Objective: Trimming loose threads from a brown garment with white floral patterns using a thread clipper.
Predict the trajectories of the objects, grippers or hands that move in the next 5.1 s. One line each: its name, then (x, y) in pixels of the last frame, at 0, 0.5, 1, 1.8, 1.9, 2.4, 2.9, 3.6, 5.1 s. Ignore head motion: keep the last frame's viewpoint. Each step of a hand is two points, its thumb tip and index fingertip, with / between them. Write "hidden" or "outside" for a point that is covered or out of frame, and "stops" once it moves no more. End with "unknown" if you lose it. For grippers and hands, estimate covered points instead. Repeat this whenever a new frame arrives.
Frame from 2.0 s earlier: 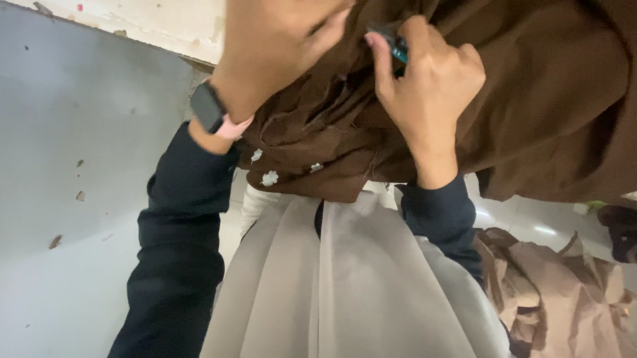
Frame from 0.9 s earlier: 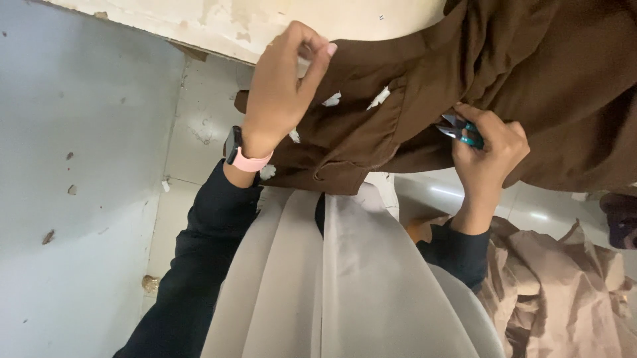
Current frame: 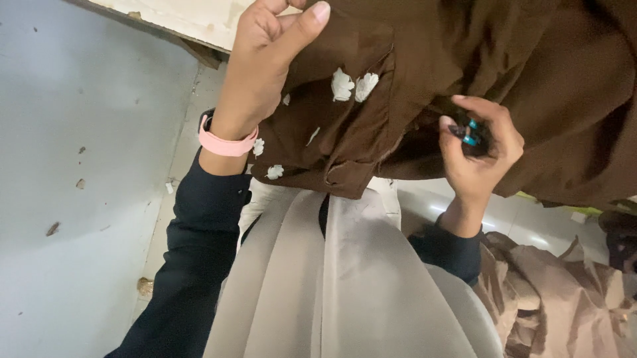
teal and black thread clipper: (469, 134) (376, 88) (439, 90) (418, 96) (418, 95) (365, 63) (423, 83) (408, 86) (409, 124)
brown garment with white flowers: (458, 89) (470, 113) (456, 109) (447, 86) (444, 88) (445, 94) (438, 102) (444, 90) (477, 105)
left hand: (322, 9)/outside (322, 20)/(313, 0) unknown
right hand: (449, 113)/(458, 104) (380, 79)/(372, 69) (410, 74)/(414, 76) (412, 98)/(404, 85) (413, 97)/(404, 85) (341, 55)/(376, 65) (398, 53)/(408, 76) (381, 70)/(402, 81) (394, 119)/(426, 126)

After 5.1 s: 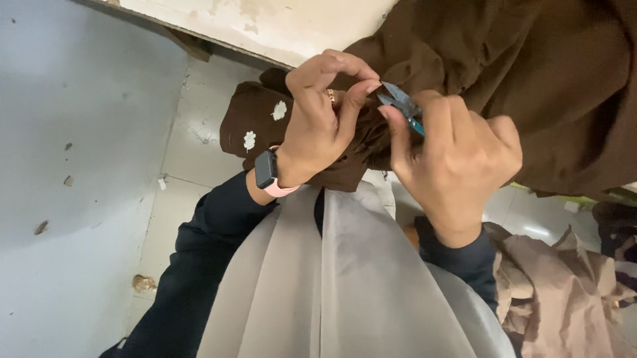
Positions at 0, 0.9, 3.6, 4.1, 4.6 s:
teal and black thread clipper: (406, 107) (422, 104) (591, 78) hidden hidden
brown garment with white flowers: (478, 85) (459, 89) (465, 103) (500, 234) outside
left hand: (365, 81)/(350, 61) (285, 57)/(258, 43) (266, 52)/(231, 7) (371, 40)/outside (399, 41)/outside
right hand: (391, 102)/(424, 109) (398, 93)/(397, 97) (532, 70)/(633, 38) unknown

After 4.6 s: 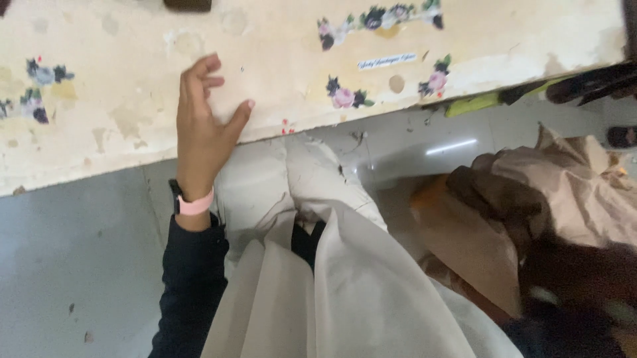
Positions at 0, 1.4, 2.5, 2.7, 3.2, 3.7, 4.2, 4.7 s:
teal and black thread clipper: hidden (333, 203) outside hidden hidden hidden (473, 74) (471, 110)
brown garment with white flowers: (562, 278) (515, 224) stops
brown garment with white flowers: hidden (327, 68) (523, 187) (496, 241) (316, 92) (237, 28) (243, 80) (244, 90)
left hand: (251, 99)/(217, 61) (282, 183)/(300, 176) (464, 10)/(475, 27) (240, 124)/(249, 173) unknown
right hand: outside/(626, 148) (309, 209)/(323, 209) outside outside unknown

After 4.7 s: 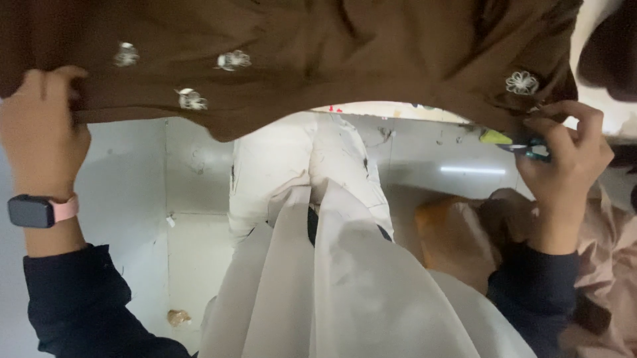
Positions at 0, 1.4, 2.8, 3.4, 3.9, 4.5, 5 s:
teal and black thread clipper: (527, 149) (423, 208) (402, 151) (385, 162) (457, 61) (487, 60) (500, 100)
brown garment with white flowers: (299, 55) (327, 85) (310, 90) (311, 90) (321, 68) (334, 57) (297, 57)
left hand: (71, 122)/(85, 76) (384, 141)/(370, 121) (351, 154)/(342, 146) (342, 148)/(346, 144) (333, 157)/(326, 153) (431, 115)/(441, 72) (404, 73)/(408, 44)
right hand: (534, 137)/(532, 121) (414, 194)/(415, 187) (380, 147)/(392, 140) (374, 158)/(385, 149) (467, 73)/(460, 42) (461, 48)/(490, 50) (482, 80)/(486, 76)

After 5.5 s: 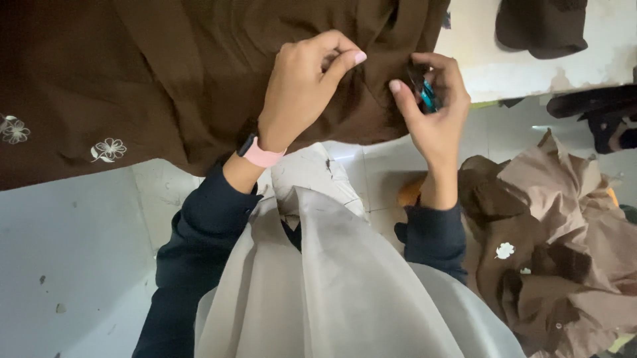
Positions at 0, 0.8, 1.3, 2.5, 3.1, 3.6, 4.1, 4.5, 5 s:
teal and black thread clipper: (424, 92) (389, 94) (385, 130) (387, 132) (364, 129) (219, 105) (306, 77) (260, 130) (270, 138)
brown garment with white flowers: (224, 80) (216, 77) (226, 72) (211, 80) (177, 55) (184, 94) (210, 95) (169, 138) (189, 121)
left hand: (360, 53)/(355, 65) (336, 29)/(334, 45) (355, 76)/(350, 68) (267, 32)/(266, 40) (234, 173)/(231, 173) outside unknown
right hand: (397, 80)/(410, 66) (361, 90)/(382, 72) (388, 131)/(375, 99) (391, 133)/(377, 105) (325, 127)/(327, 102) (236, 109)/(195, 82) (281, 76)/(278, 56) (234, 132)/(243, 102) (235, 134)/(241, 118)

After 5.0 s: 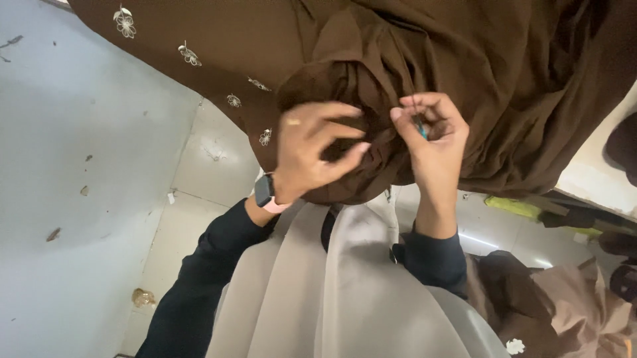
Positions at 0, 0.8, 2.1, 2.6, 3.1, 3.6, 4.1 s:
teal and black thread clipper: (419, 125) (416, 145) (517, 169) (566, 191) (611, 212) (465, 149) (460, 173)
brown garment with white flowers: (373, 80) (388, 91) (384, 90) (383, 92) (383, 94) (398, 93) (387, 88)
left hand: (367, 140)/(361, 128) (366, 119)/(363, 129) (369, 134)/(367, 148) (364, 118)/(375, 116) (363, 96)/(355, 98) (374, 120)/(387, 97) (363, 109)/(353, 113)
right hand: (393, 108)/(404, 99) (375, 136)/(385, 127) (510, 138)/(509, 153) unknown

